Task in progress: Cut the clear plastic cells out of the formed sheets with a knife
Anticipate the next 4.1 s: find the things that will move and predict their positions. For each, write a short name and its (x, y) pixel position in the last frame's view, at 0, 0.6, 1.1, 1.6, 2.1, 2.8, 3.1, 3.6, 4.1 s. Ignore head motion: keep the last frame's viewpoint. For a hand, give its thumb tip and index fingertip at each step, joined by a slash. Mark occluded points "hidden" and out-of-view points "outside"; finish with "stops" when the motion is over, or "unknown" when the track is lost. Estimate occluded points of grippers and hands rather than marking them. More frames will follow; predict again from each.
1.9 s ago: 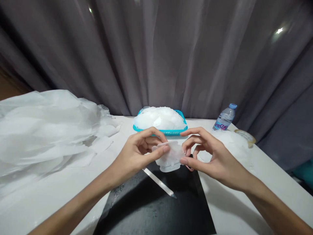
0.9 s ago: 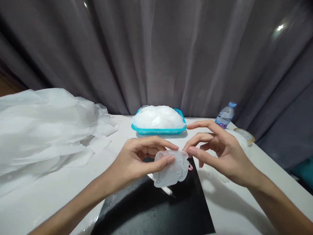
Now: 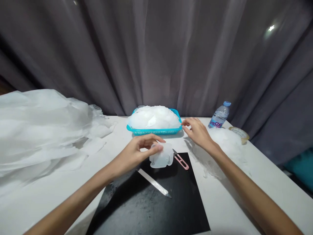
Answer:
clear plastic cell: (162, 155) (171, 119) (183, 128) (161, 146) (162, 151) stops
left hand: (164, 146)/(165, 144) (168, 119)/(166, 113) (169, 114)/(171, 112) (163, 144)/(164, 136) (162, 149)/(161, 130) (162, 149)/(158, 131) (161, 147)/(156, 131) (163, 148)/(153, 132) (164, 149)/(154, 132)
right hand: (183, 127)/(182, 126) (182, 119)/(182, 118) (179, 118)/(180, 120) (170, 136)/(167, 134) (176, 141)/(168, 125) (179, 137)/(168, 119) (180, 135)/(169, 117) (177, 142)/(168, 117) (176, 140)/(168, 116)

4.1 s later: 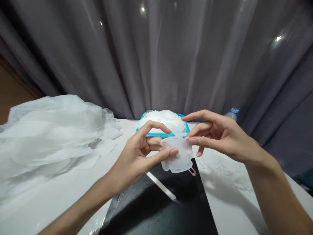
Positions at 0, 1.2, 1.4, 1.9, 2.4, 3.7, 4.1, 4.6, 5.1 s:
clear plastic cell: (177, 154) (176, 151) (177, 153) (179, 157) (180, 154) (183, 156) (181, 152) (175, 144) (177, 163)
left hand: (178, 151)/(169, 135) (176, 150)/(172, 136) (174, 150)/(165, 143) (176, 157)/(171, 145) (181, 154)/(171, 153) (185, 163)/(175, 155) (185, 160)/(177, 151) (177, 144)/(170, 129) (181, 155)/(182, 153)
right hand: (191, 144)/(182, 121) (190, 147)/(179, 126) (188, 163)/(176, 133) (192, 156)/(180, 127) (188, 145)/(181, 122) (186, 145)/(178, 124) (186, 145)/(181, 128) (186, 152)/(183, 150) (187, 150)/(183, 143)

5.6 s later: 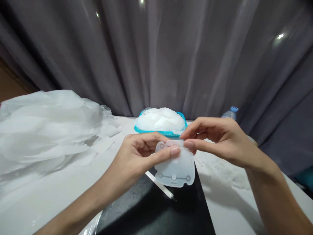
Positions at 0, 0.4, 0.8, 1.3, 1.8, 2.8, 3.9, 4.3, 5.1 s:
clear plastic cell: (175, 163) (175, 162) (175, 164) (181, 169) (185, 183) (185, 179) stops
pink-handled thread snips: hidden hidden hidden (195, 145) (205, 159) (203, 160) (201, 160) (204, 160) (201, 161)
left hand: (177, 153)/(178, 153) (177, 153)/(176, 155) (181, 154)/(177, 157) (186, 159)/(185, 164) (192, 167)/(187, 177) (193, 166)/(191, 175) (194, 167)/(195, 174) stops
right hand: (186, 148)/(182, 141) (185, 144)/(183, 142) (185, 163)/(186, 157) (198, 145)/(195, 153) (206, 163)/(190, 152) (204, 163)/(189, 149) (202, 164)/(190, 149) (205, 163)/(192, 148) (203, 165)/(190, 148)

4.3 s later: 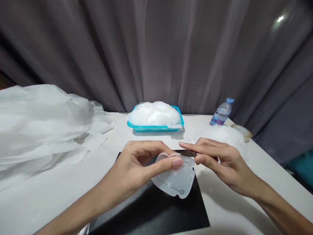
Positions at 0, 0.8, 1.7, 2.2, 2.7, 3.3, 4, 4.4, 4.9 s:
clear plastic cell: (174, 175) (174, 174) (168, 171) (168, 170) (169, 170) (169, 171) (170, 169) (170, 170) (171, 172)
pink-handled thread snips: (195, 154) (192, 155) (196, 151) (195, 152) (194, 152) (197, 148) (197, 152) (196, 153) (195, 153)
left hand: (182, 160)/(181, 167) (182, 162)/(183, 169) (180, 155)/(178, 158) (178, 155)/(178, 158) stops

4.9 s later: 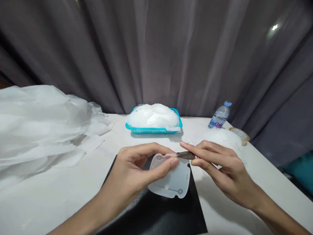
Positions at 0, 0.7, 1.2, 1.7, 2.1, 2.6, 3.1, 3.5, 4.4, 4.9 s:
clear plastic cell: (170, 176) (170, 175) (170, 174) (170, 174) (170, 174) (172, 172) (175, 161) (180, 165) (175, 126) (173, 117)
pink-handled thread snips: (194, 156) (196, 154) (196, 156) (196, 156) (196, 155) (192, 180) (206, 161) (198, 185) (181, 176) (178, 178)
left hand: (176, 161)/(177, 161) (176, 162)/(178, 162) (176, 161)/(177, 160) (176, 161)/(179, 160) (176, 161)/(178, 161) (175, 164)/(180, 162) (170, 165)/(180, 159) (159, 179)/(188, 165) (160, 154)/(174, 148) (176, 114)/(172, 115)
right hand: (195, 162)/(183, 143) (197, 160)/(185, 142) (197, 162)/(184, 142) (197, 161)/(184, 143) (198, 160)/(186, 142) (192, 172)/(179, 156) (195, 157)/(190, 149) (194, 167)/(187, 160) (178, 160)/(178, 166) (175, 164)/(172, 162)

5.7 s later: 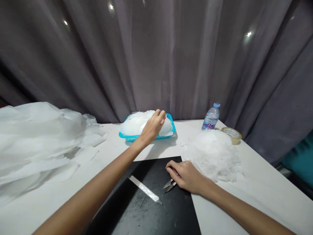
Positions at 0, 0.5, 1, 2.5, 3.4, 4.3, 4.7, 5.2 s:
pink-handled thread snips: (173, 183) (172, 184) (171, 183) (161, 155) (149, 166) stops
white craft knife: (146, 189) (146, 189) (146, 189) (132, 191) (130, 193) (145, 189) (155, 190) (158, 198)
clear plastic cell: hidden hidden hidden hidden hidden hidden (120, 191) (135, 208)
left hand: (164, 120)/(167, 122) (174, 131)/(175, 128) (170, 128)/(172, 125) (129, 191)/(126, 197) (119, 191)/(120, 186) (90, 162)/(80, 165) (119, 185)/(138, 180) (132, 203)/(148, 203)
right hand: (169, 169)/(167, 171) (168, 169)/(167, 171) (168, 169)/(167, 171) (161, 160)/(160, 154) (150, 193)/(133, 185) (146, 190)/(147, 189) (150, 195)/(151, 180) (146, 202)/(149, 208)

